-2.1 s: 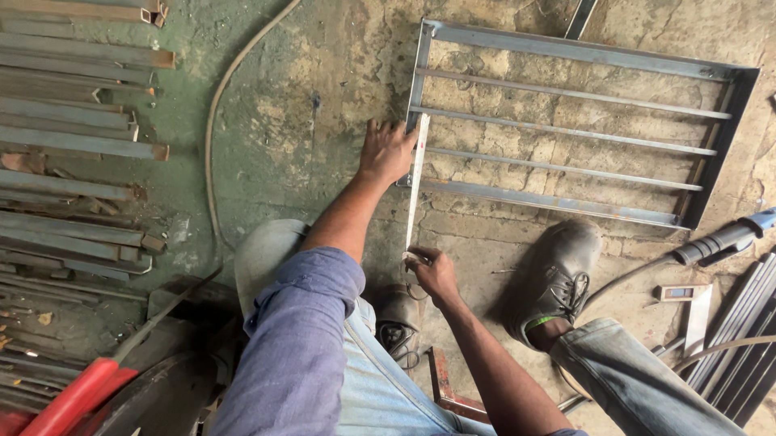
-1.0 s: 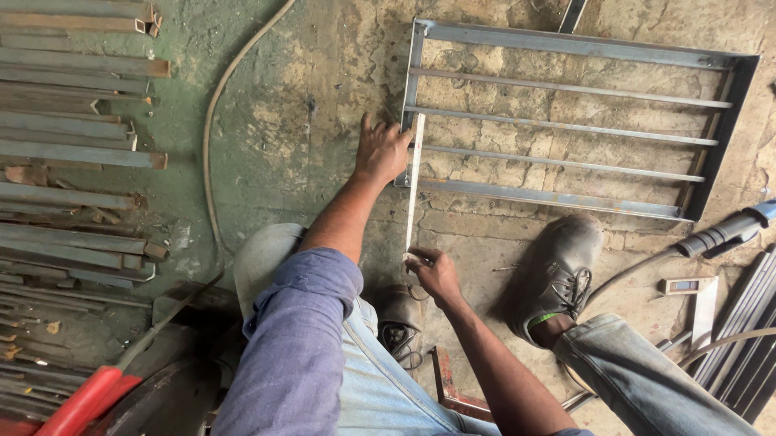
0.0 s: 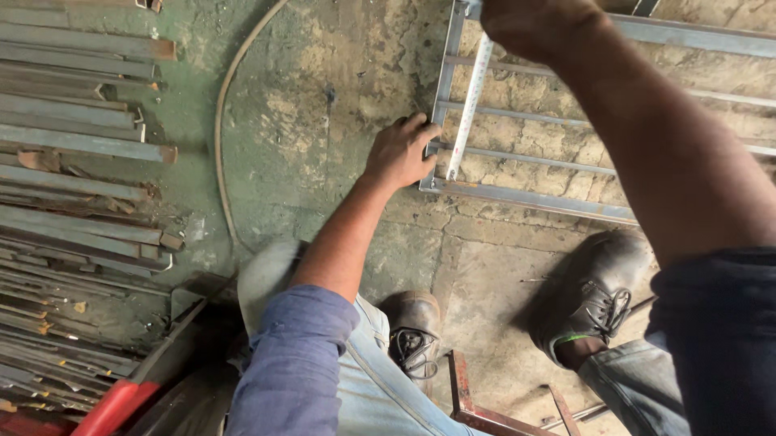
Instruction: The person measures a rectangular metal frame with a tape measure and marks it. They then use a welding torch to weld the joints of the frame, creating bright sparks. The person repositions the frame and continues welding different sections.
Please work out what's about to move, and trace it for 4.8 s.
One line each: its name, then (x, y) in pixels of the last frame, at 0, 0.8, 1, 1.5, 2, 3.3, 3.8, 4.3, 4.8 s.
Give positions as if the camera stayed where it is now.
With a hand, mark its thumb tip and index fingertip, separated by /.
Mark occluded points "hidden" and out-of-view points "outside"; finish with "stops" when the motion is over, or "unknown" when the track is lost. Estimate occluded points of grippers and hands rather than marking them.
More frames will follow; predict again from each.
tape measure: (485, 18) (481, 46) (481, 52) (589, 27) (715, 293) (675, 310) stops
blue and black welding electrode holder: outside outside outside outside outside outside outside (756, 300) (754, 280)
left hand: (435, 158)/(436, 126) (431, 150)/(434, 128) (430, 150)/(433, 130) (439, 151)/(434, 111) (634, 308)/(631, 277) outside (582, 220)/(583, 201) (564, 211)/(558, 194) (607, 171)/(590, 160)

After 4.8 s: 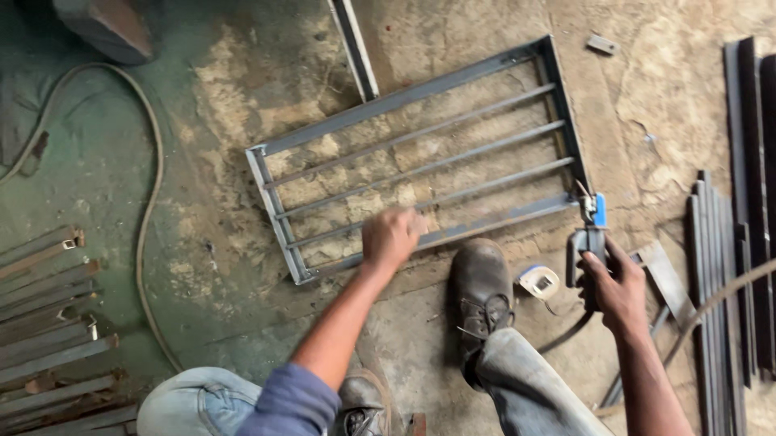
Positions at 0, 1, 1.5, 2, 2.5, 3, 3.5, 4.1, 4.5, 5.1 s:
blue and black welding electrode holder: (592, 242) (601, 258) (596, 271) (582, 255) (578, 247) (580, 242) (583, 240) (592, 241) (610, 235) (552, 204)
left hand: (420, 218)/(407, 216) (365, 60)/(368, 70) (422, 160)/(409, 147) (434, 263)/(415, 225) (431, 267)/(412, 229) (433, 268)/(414, 229) (431, 266)/(414, 228) (433, 267)/(408, 227) (427, 268)/(398, 227) (429, 278)/(396, 237)
right hand: (586, 256)/(596, 235) (593, 268)/(604, 247) (587, 284)/(599, 261) (575, 276)/(602, 242) (572, 269)/(599, 236) (571, 266)/(599, 231) (577, 267)/(603, 233) (595, 269)/(608, 234) (616, 265)/(625, 231) (570, 183)/(526, 191)

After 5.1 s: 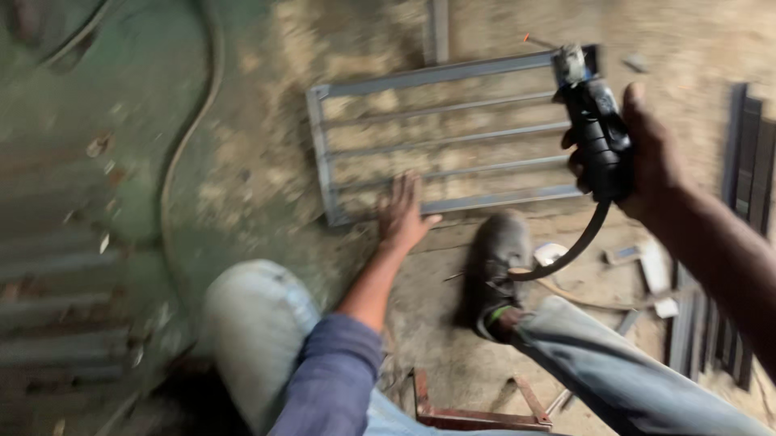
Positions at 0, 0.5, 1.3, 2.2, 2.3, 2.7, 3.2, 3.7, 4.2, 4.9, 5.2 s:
blue and black welding electrode holder: (594, 127) (371, 220) (352, 218) (356, 219) (358, 217) (355, 189) (553, 164) (605, 177) (612, 177) stops
left hand: (438, 216)/(415, 172) (434, 210)/(412, 171) (398, 217)/(387, 192) (377, 229)/(370, 220) (374, 235)/(370, 221) (395, 218)/(384, 197) (429, 196)/(410, 167) (448, 171)/(437, 131) (442, 176)/(443, 137) stops
right hand: (629, 92)/(578, 108) (362, 216)/(372, 204) (344, 219)/(349, 197) (349, 214)/(357, 199) (352, 211)/(356, 196) (350, 197)/(361, 173) (548, 179)/(565, 147) (596, 202)/(619, 168) (601, 197)/(630, 167) (601, 191)/(628, 159) (601, 190)/(625, 160)

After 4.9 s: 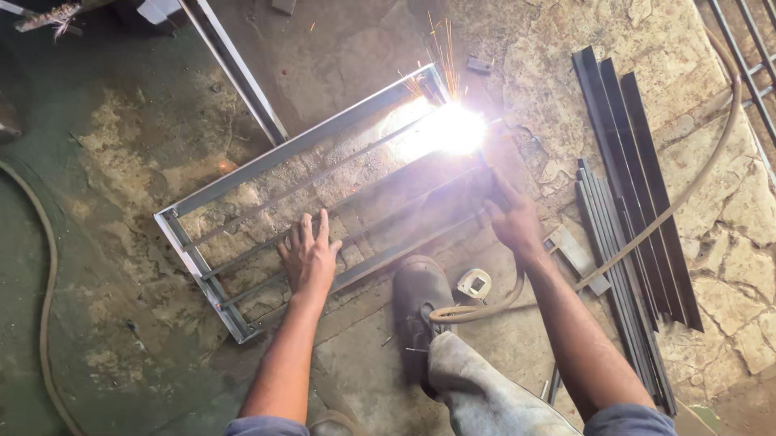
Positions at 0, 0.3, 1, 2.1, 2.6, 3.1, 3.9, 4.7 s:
blue and black welding electrode holder: (487, 184) (487, 184) (491, 184) (458, 186) (333, 227) (253, 291) (239, 292) (229, 299)
left hand: (340, 242)/(321, 209) (339, 243)/(320, 210) (338, 244)/(315, 213) (339, 241)/(307, 212) (337, 246)/(296, 216) (335, 249)/(295, 218) (285, 277)/(269, 268) (294, 275)/(277, 264)
right hand: (485, 205)/(495, 167) (486, 202)/(493, 167) (487, 201)/(494, 163) (469, 204)/(464, 165) (332, 213)/(327, 226) (247, 290)/(247, 257) (235, 297)/(235, 268) (211, 307)/(217, 283)

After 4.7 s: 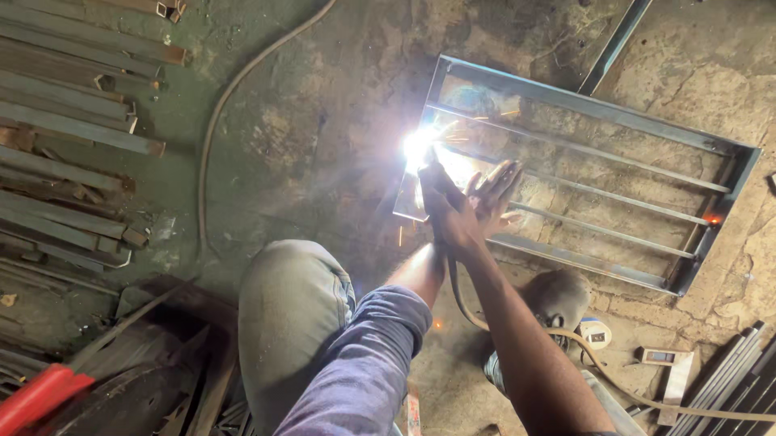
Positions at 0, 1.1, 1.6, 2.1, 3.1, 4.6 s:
blue and black welding electrode holder: (436, 191) (443, 187) (601, 271) (601, 337) (642, 423) (632, 407)
left hand: (447, 209)/(441, 186) (494, 208)/(495, 176) (540, 181)/(525, 143) unknown
right hand: (428, 186)/(431, 166) (425, 187)/(437, 169) (617, 276)/(604, 252) (621, 323)/(613, 318) outside/(640, 403) (647, 416)/(612, 388)

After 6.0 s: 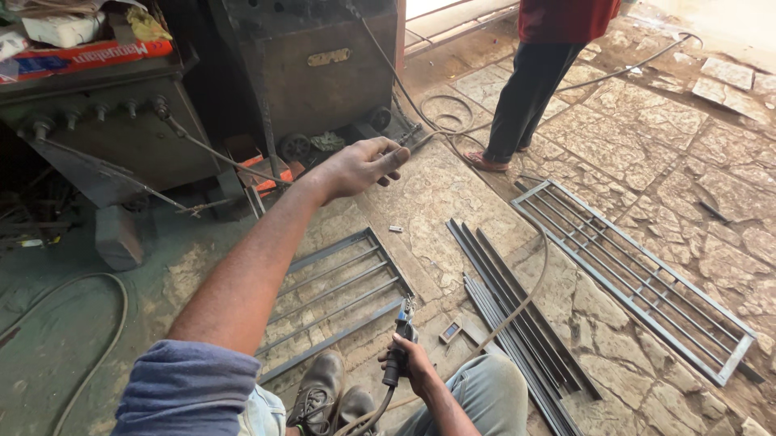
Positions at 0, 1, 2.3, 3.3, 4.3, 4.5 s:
blue and black welding electrode holder: (400, 342) (400, 341) (399, 348) (399, 357) (461, 345) (452, 336)
left hand: (408, 153)/(402, 156) (416, 154)/(408, 158) (406, 118)/(389, 115) (474, 96)/(446, 57) (326, 244)/(321, 242) (336, 259)/(330, 252)
right hand: (396, 335)/(390, 347) (396, 335)/(390, 347) (396, 341)/(389, 352) (397, 353)/(389, 363) (464, 333)/(450, 339) (459, 324)/(447, 330)

